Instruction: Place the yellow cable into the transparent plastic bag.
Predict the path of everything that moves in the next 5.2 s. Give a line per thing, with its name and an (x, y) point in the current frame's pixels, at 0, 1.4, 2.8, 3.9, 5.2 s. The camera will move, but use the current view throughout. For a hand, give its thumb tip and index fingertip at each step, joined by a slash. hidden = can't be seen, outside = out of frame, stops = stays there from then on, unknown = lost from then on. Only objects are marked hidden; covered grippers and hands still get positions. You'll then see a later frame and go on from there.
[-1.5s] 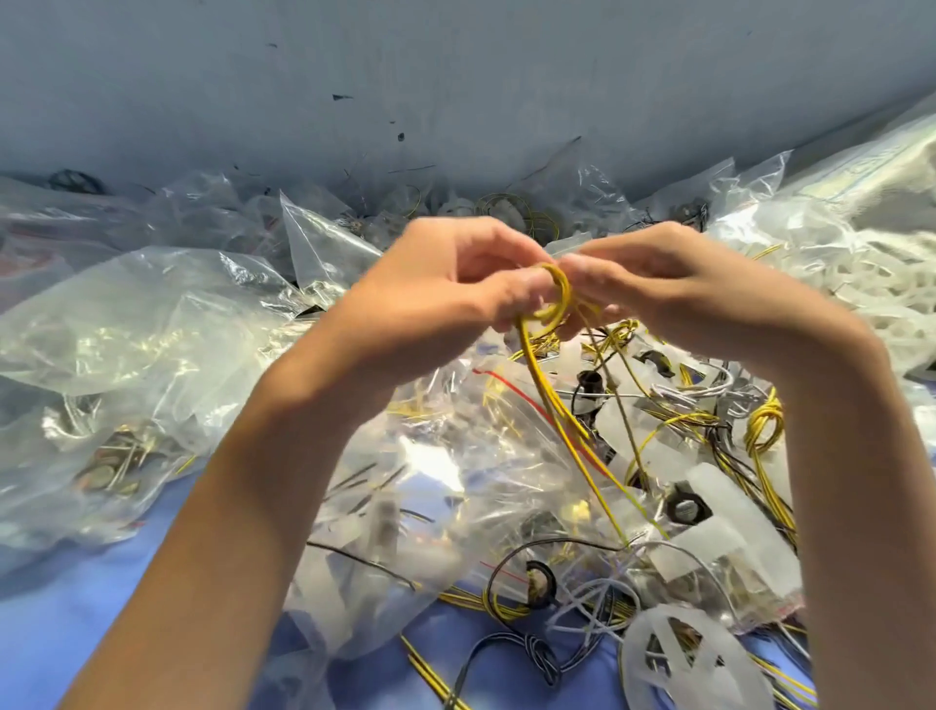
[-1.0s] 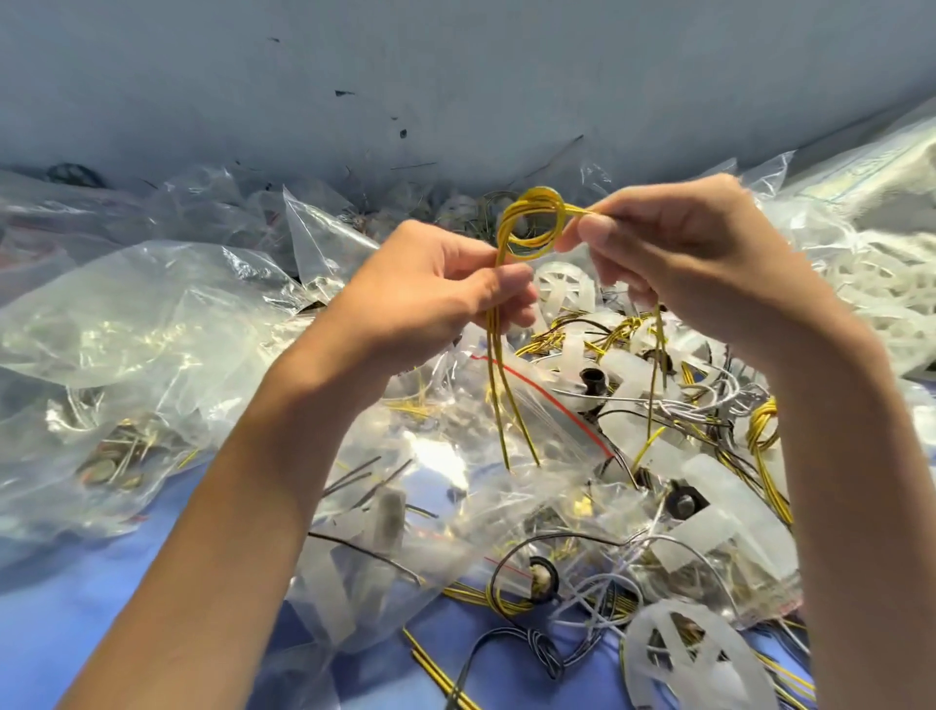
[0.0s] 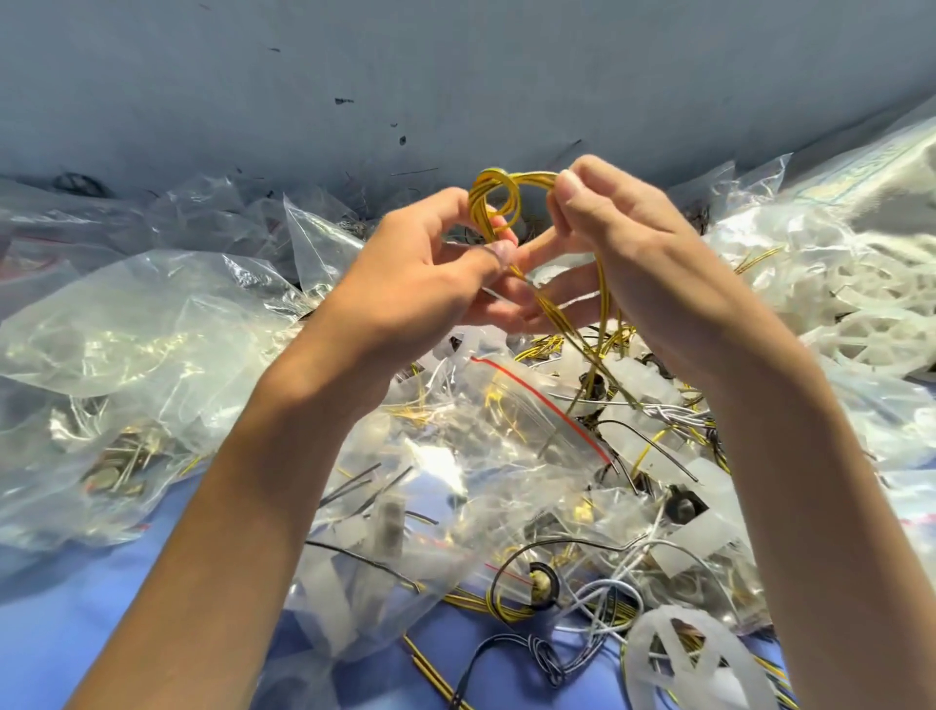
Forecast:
yellow knotted cable: (505, 212) (526, 235) (531, 283) (514, 257) (509, 283)
left hand: (511, 246)/(519, 239) (514, 227)/(546, 252) (527, 230)/(588, 284) (502, 223)/(508, 279) (504, 271)/(484, 322)
right hand: (550, 180)/(560, 229) (547, 213)/(531, 218) (554, 239)/(504, 210) (531, 268)/(513, 228) (516, 322)/(482, 243)

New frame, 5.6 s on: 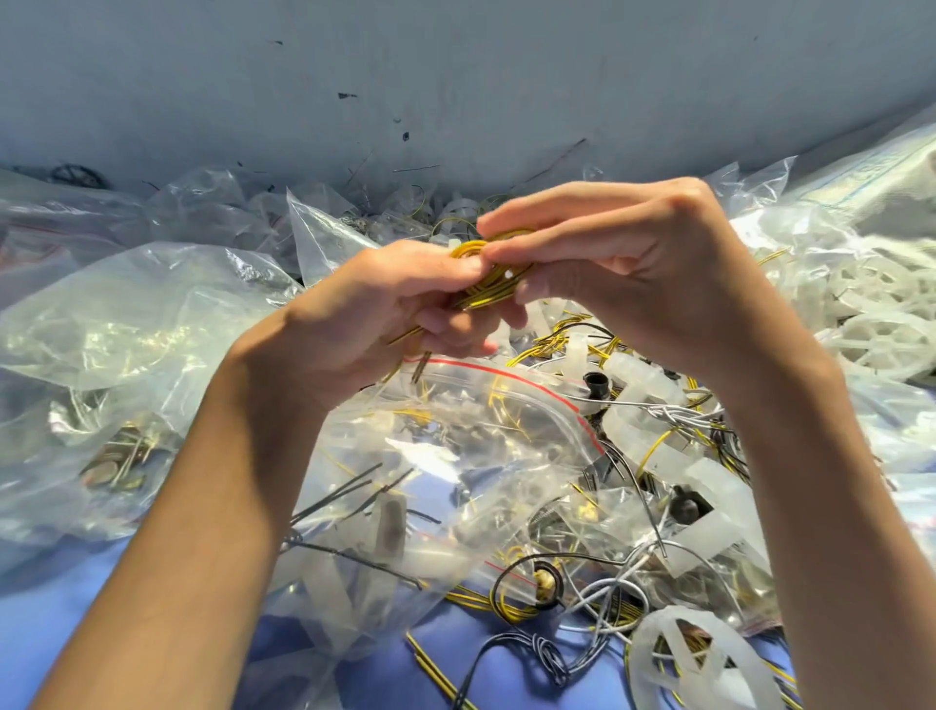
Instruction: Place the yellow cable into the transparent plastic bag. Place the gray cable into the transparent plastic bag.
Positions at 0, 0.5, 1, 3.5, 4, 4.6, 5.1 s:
yellow knotted cable: (490, 274) (589, 258) (633, 237) (425, 480) (425, 479) (433, 486) (439, 487)
large clear zip bag with red seal: (427, 490) (421, 504) (408, 512) (437, 503) (435, 501) (453, 509) (459, 511)
gray knotted cable: (680, 408) (680, 408) (680, 408) (680, 408) (680, 408) (677, 418) (613, 270)
left hand: (493, 275)/(524, 329) (537, 378)/(528, 399) (472, 402)/(450, 399) (525, 304)/(532, 308) (507, 322)/(502, 332) (532, 349)/(520, 360) (579, 307)/(570, 298)
right hand: (510, 270)/(485, 240) (622, 244)/(611, 198) (675, 225)/(668, 193) (495, 402)/(467, 407) (686, 420)/(670, 384) (671, 448)/(661, 426) (616, 221)/(584, 239)

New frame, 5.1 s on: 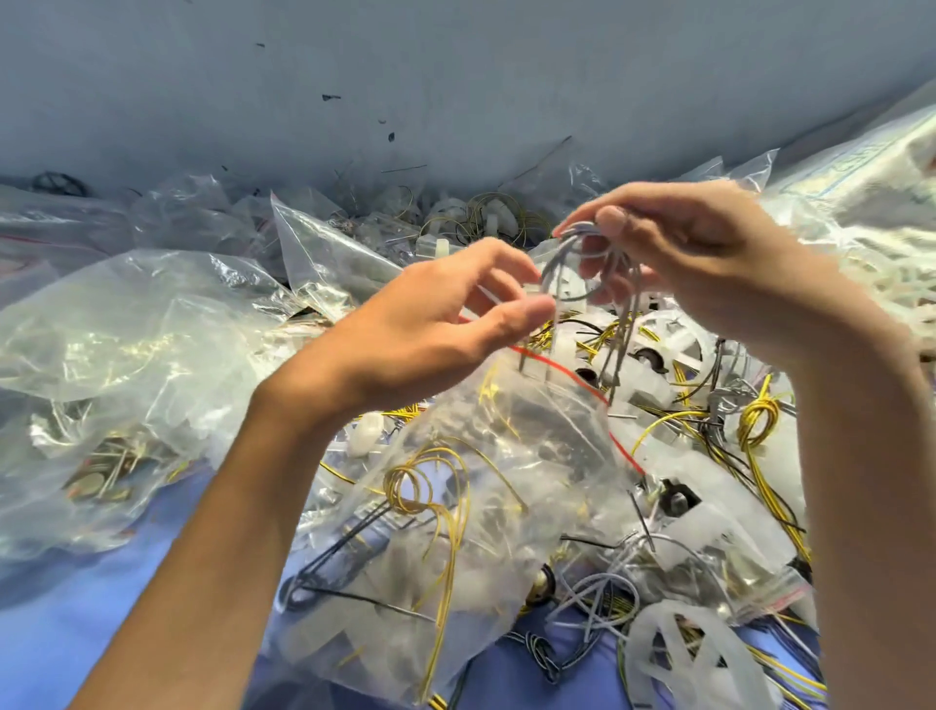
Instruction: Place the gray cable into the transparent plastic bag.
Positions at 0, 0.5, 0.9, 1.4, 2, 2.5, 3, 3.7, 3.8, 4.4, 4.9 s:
yellow knotted cable: (427, 489) (427, 489) (427, 489) (427, 489) (427, 489) (427, 489) (427, 489) (427, 489) (427, 489) (424, 479) (429, 462)
large clear zip bag with red seal: (446, 520) (446, 520) (446, 520) (446, 520) (446, 520) (446, 520) (446, 520) (446, 520) (446, 520) (441, 496) (443, 489)
gray knotted cable: (588, 266) (543, 277) (546, 281) (529, 232) (500, 227) (497, 238) (514, 267) (522, 266) (527, 263) (648, 218) (537, 343)
left hand: (561, 304)/(553, 296) (512, 296)/(518, 331) (494, 295)/(492, 343) (553, 295)/(543, 313) (541, 287)/(521, 248) (496, 239)/(505, 221) (508, 261)/(517, 239) (543, 260)/(505, 239) (562, 267)/(514, 245) (512, 316)/(502, 335) (533, 284)/(516, 304)
right hand: (596, 217)/(564, 236) (568, 263)/(551, 260) (604, 237)/(579, 244) (558, 206)/(554, 206) (503, 263)/(501, 239) (529, 270)/(507, 223) (527, 300)/(530, 295) (505, 317)/(523, 310) (519, 312)/(524, 311) (626, 262)/(594, 223) (531, 382)/(487, 362)

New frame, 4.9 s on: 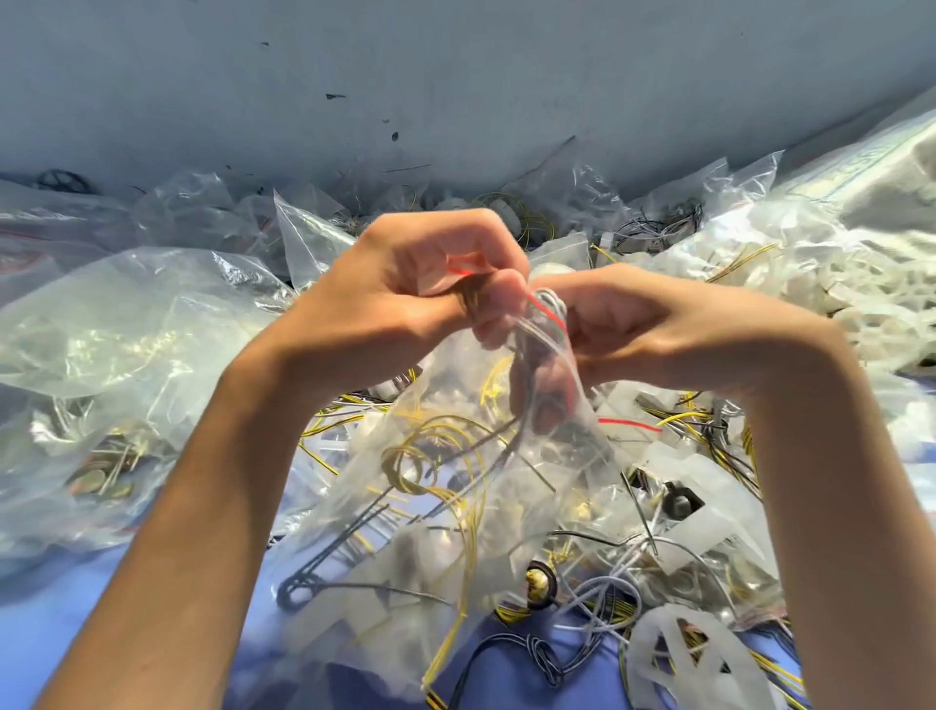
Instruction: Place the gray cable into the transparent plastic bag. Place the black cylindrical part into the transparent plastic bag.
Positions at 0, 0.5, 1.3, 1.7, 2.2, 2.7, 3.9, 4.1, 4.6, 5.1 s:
large clear zip bag with red seal: (446, 490) (446, 492) (435, 495) (424, 492) (422, 455) (422, 455) (419, 486) (422, 492) (437, 497) (441, 494)
gray knotted cable: (541, 344) (452, 425) (457, 500) (439, 495) (419, 488) (419, 488) (419, 488) (444, 483) (458, 507) (456, 521)
black cylindrical part: (680, 502) (680, 502) (680, 502) (680, 502) (682, 508) (679, 511) (587, 262) (595, 258) (550, 306) (442, 497)
left hand: (538, 284)/(521, 304) (539, 279)/(538, 294) (492, 311)/(412, 323) (559, 316)/(562, 305) (684, 499)/(712, 487) (670, 505)/(661, 499) (519, 340)/(509, 308) (513, 353)/(509, 356) (549, 344)/(554, 347) (565, 338)/(559, 349)
right hand: (535, 383)/(490, 362) (478, 425)/(428, 410) (520, 307)/(498, 327) (547, 360)/(542, 359) (595, 314)/(583, 321) (583, 323)/(570, 326) (603, 248)/(557, 245) (624, 252)/(553, 248) (536, 318)/(505, 313) (512, 344)/(492, 370)

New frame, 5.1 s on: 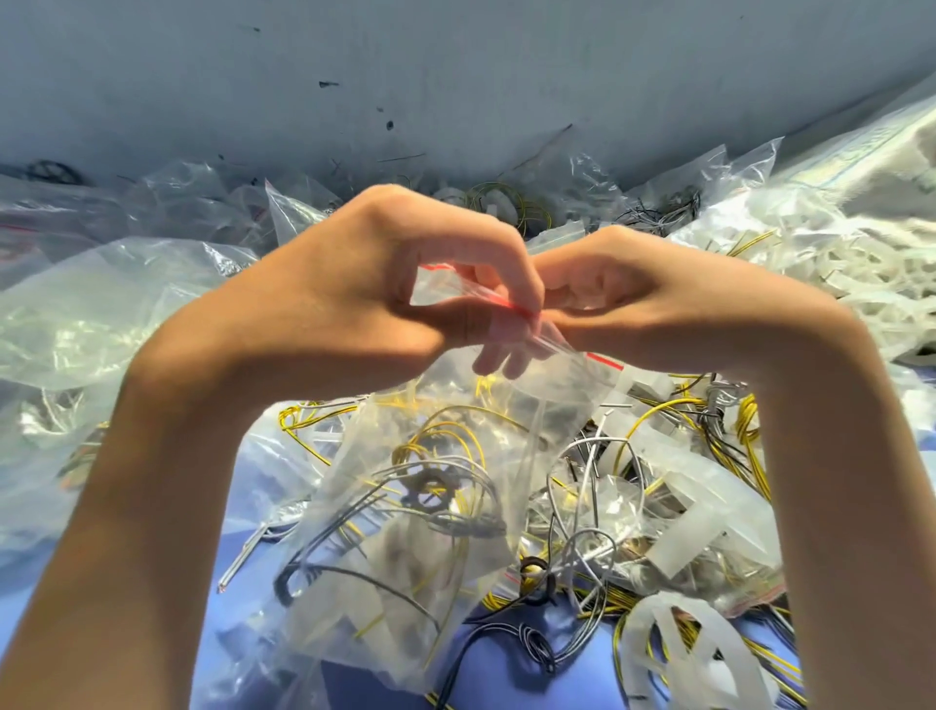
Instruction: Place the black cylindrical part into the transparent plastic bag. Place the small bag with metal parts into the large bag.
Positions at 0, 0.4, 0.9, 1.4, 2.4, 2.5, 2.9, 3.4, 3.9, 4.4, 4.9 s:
yellow knotted cable: (434, 451) (414, 449) (405, 430) (402, 432) (421, 438) (423, 438) (413, 432) (410, 430) (412, 432) (410, 446) (410, 446)
large clear zip bag with red seal: (431, 483) (410, 459) (398, 452) (392, 446) (409, 448) (415, 449) (405, 447) (403, 445) (406, 447) (402, 471) (402, 471)
gray knotted cable: (446, 509) (425, 474) (411, 460) (410, 455) (431, 463) (433, 468) (424, 462) (417, 457) (420, 459) stops
black cylindrical part: (431, 486) (391, 470) (356, 486) (348, 491) (365, 491) (371, 489) (358, 494) hidden hidden hidden hidden
loose tangle of white and black wires: (585, 505) (585, 505) (577, 473) (563, 299) (556, 389) stops
small clear bag of metal parts: (636, 530) (636, 530) (636, 530) (636, 530) (636, 530) (636, 530) (636, 530) (636, 530) (629, 509) (596, 331) (575, 284)
left hand: (555, 324)/(550, 336) (461, 291)/(458, 292) (437, 282)/(433, 286) (422, 273)/(423, 269) (483, 287)/(475, 288) (477, 278)/(465, 280) (430, 272)/(403, 283) (419, 263)/(400, 279) (426, 268)/(410, 286) (582, 299)/(559, 265) (551, 254)/(529, 290)
right hand: (502, 332)/(483, 359) (552, 339)/(573, 328) (554, 449)/(550, 441) (617, 243)/(616, 251) (510, 320)/(524, 327) (531, 307)/(550, 312) (574, 382)/(583, 377) (550, 490)/(543, 474) (575, 469)/(550, 449) (582, 239)/(587, 219) (627, 104)/(616, 92)

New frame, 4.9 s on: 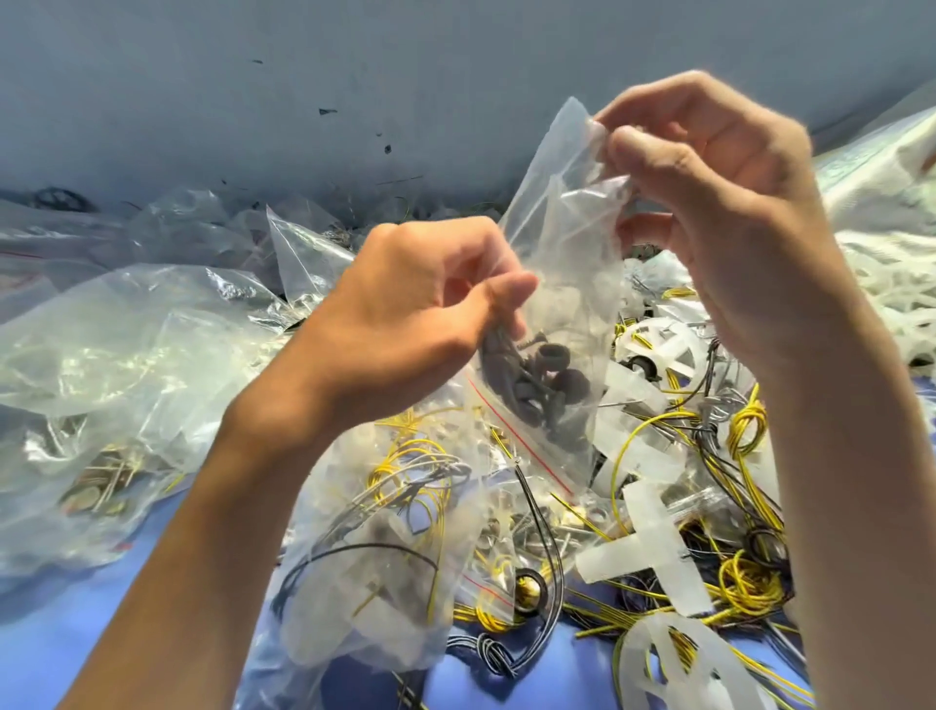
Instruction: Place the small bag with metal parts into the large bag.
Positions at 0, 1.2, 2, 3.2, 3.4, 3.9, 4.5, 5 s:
small clear bag of metal parts: (548, 322) (478, 237) (504, 289) (491, 288) (471, 246) (493, 216) (503, 199) (530, 196)
left hand: (538, 281)/(519, 315) (460, 205)/(518, 236) (497, 185)/(547, 202) (499, 263)/(499, 271) (459, 187)/(466, 202) (523, 285)/(504, 244) (501, 254)/(471, 241) (483, 195)/(427, 154)
right hand: (604, 142)/(593, 132) (519, 229)/(503, 157) (543, 132)/(537, 198) (531, 143)/(535, 184) (461, 215)/(483, 231) (466, 208)/(504, 215) (498, 208)/(513, 230) (548, 163)/(565, 148)

